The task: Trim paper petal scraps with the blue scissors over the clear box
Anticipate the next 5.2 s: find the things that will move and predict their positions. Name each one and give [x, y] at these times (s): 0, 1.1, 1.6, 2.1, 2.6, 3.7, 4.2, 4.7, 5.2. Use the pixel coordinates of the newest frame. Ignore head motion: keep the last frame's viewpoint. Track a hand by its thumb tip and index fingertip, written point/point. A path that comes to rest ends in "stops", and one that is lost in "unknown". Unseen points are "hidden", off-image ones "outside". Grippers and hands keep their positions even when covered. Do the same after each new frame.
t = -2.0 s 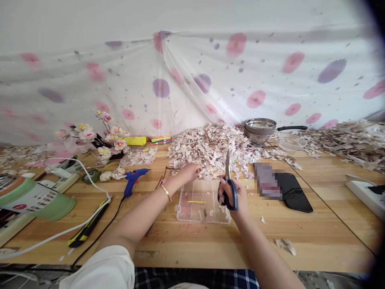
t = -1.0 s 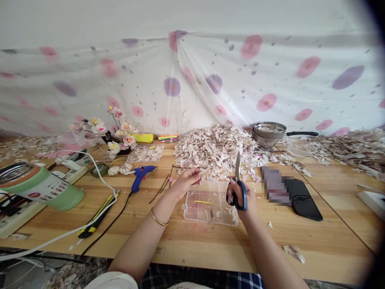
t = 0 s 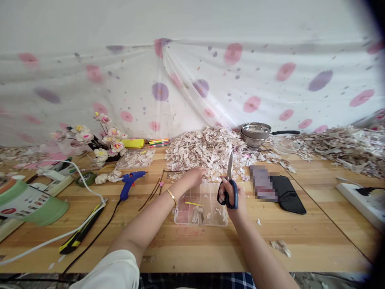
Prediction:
small white paper petal scrap: hidden hidden [212, 172] [211, 167] [212, 175] [214, 178] stops
right hand: [223, 178]/[221, 179] [227, 178]/[223, 179] [226, 177]/[223, 179] [225, 175]/[229, 175] [221, 177]/[228, 174] [216, 180]/[223, 174] stops

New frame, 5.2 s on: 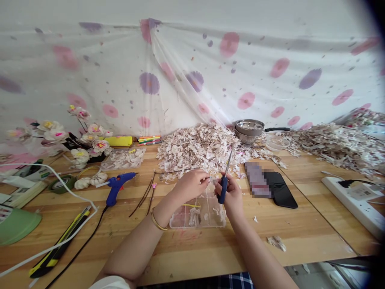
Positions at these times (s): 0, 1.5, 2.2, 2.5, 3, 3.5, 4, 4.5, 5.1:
blue-handled scissors: [224, 178] [207, 196] stops
small white paper petal scrap: [212, 179] [201, 167] [201, 167] [201, 167] [199, 166] [198, 166] stops
left hand: [209, 179]/[211, 184] [198, 168]/[201, 168] [198, 168]/[201, 168] [197, 168]/[201, 168] [195, 168]/[200, 168] [194, 168]/[198, 168] [193, 167]/[198, 166] [191, 167]/[197, 166] [188, 166]/[195, 165]
right hand: [214, 181]/[221, 173] [202, 208]/[199, 188] [201, 200]/[199, 188] [201, 200]/[199, 189] [200, 200]/[199, 190] [198, 202]/[199, 190] stops

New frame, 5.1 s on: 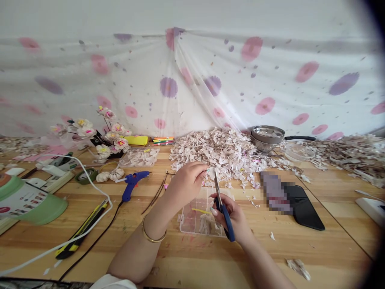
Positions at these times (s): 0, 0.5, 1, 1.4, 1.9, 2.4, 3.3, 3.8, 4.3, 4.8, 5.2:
blue-handled scissors: [220, 205] [220, 205] [219, 206] [218, 205] [221, 202] [227, 202] [227, 203] [226, 201] [227, 198] [221, 210] [206, 217]
small white paper petal scrap: [211, 172] [208, 172] [206, 172] [204, 173] [202, 173] [215, 207] [217, 206] [216, 204] [213, 197] [194, 184] [185, 179]
left hand: [203, 171]/[210, 170] [200, 170]/[209, 172] [197, 171]/[206, 173] [196, 171]/[204, 173] [192, 172]/[203, 175] [210, 206]/[211, 216] [215, 210]/[218, 214] [220, 205]/[219, 208] [213, 201]/[214, 203] [196, 184]/[196, 192] [187, 180]/[188, 186]
right hand: [211, 209]/[210, 199] [210, 209]/[209, 200] [208, 212]/[208, 202] [207, 212]/[208, 203] [212, 207]/[213, 200] [216, 207]/[219, 192] [223, 204]/[224, 194] [223, 204]/[224, 193] [220, 200]/[225, 190] [217, 216]/[212, 199] [200, 226]/[197, 209]

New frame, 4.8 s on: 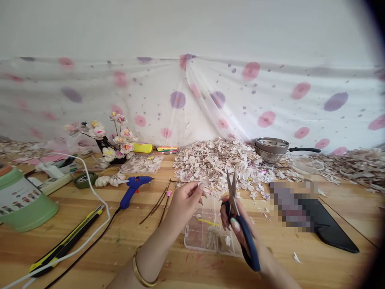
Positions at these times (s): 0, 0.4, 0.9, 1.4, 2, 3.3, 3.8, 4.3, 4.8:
blue-handled scissors: [235, 214] [217, 224] [219, 220] [221, 218] [223, 217] [225, 217] [225, 218] [226, 220] [227, 223]
small white paper petal scrap: [202, 185] [193, 179] [200, 185] [206, 189] [210, 190] [206, 188] [204, 188] [201, 189] [199, 190]
left hand: [205, 184]/[204, 195] [196, 179]/[196, 188] [202, 186]/[203, 195] [208, 189]/[206, 202] [214, 190]/[212, 201] [207, 190]/[208, 199] [204, 189]/[207, 196] [202, 188]/[204, 198] [201, 188]/[201, 199]
right hand: [232, 219]/[223, 202] [211, 232]/[206, 215] [213, 225]/[207, 215] [218, 223]/[208, 213] [220, 223]/[209, 214] [221, 223]/[211, 217] [222, 226]/[212, 220] [222, 229]/[212, 223] [227, 235]/[214, 230]

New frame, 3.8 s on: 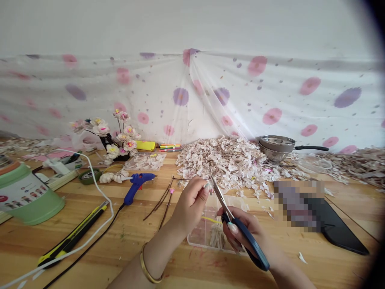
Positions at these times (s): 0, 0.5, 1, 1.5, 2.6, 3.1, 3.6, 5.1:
blue-handled scissors: [230, 217] [230, 219] [232, 222] [240, 208] [240, 205] [245, 203] [242, 203] [225, 219]
small white paper petal scrap: [208, 185] [205, 187] [203, 188] [211, 199] [224, 208] [225, 204] [223, 200] [209, 186]
left hand: [209, 187]/[212, 194] [206, 186]/[208, 196] [205, 186]/[206, 197] [216, 199]/[210, 210] [224, 213]/[220, 214] [225, 202]/[223, 204] [220, 200]/[222, 203] [208, 187]/[208, 192]
right hand: [227, 225]/[216, 219] [227, 228]/[216, 221] [232, 234]/[218, 228] [235, 212]/[226, 209] [228, 216]/[229, 198] [231, 208]/[235, 194] [228, 209]/[233, 193] [225, 233]/[212, 215]

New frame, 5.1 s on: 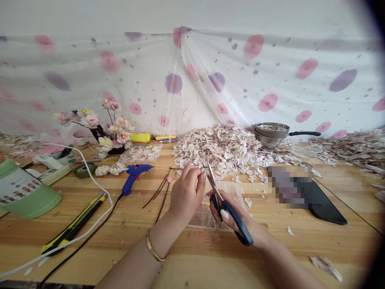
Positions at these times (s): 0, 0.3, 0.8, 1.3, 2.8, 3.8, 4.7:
left hand: [203, 173]/[203, 178] [204, 175]/[204, 179] [204, 174]/[205, 179] [202, 172]/[203, 182] [200, 170]/[196, 183] [199, 169]/[195, 183] [199, 174]/[199, 182]

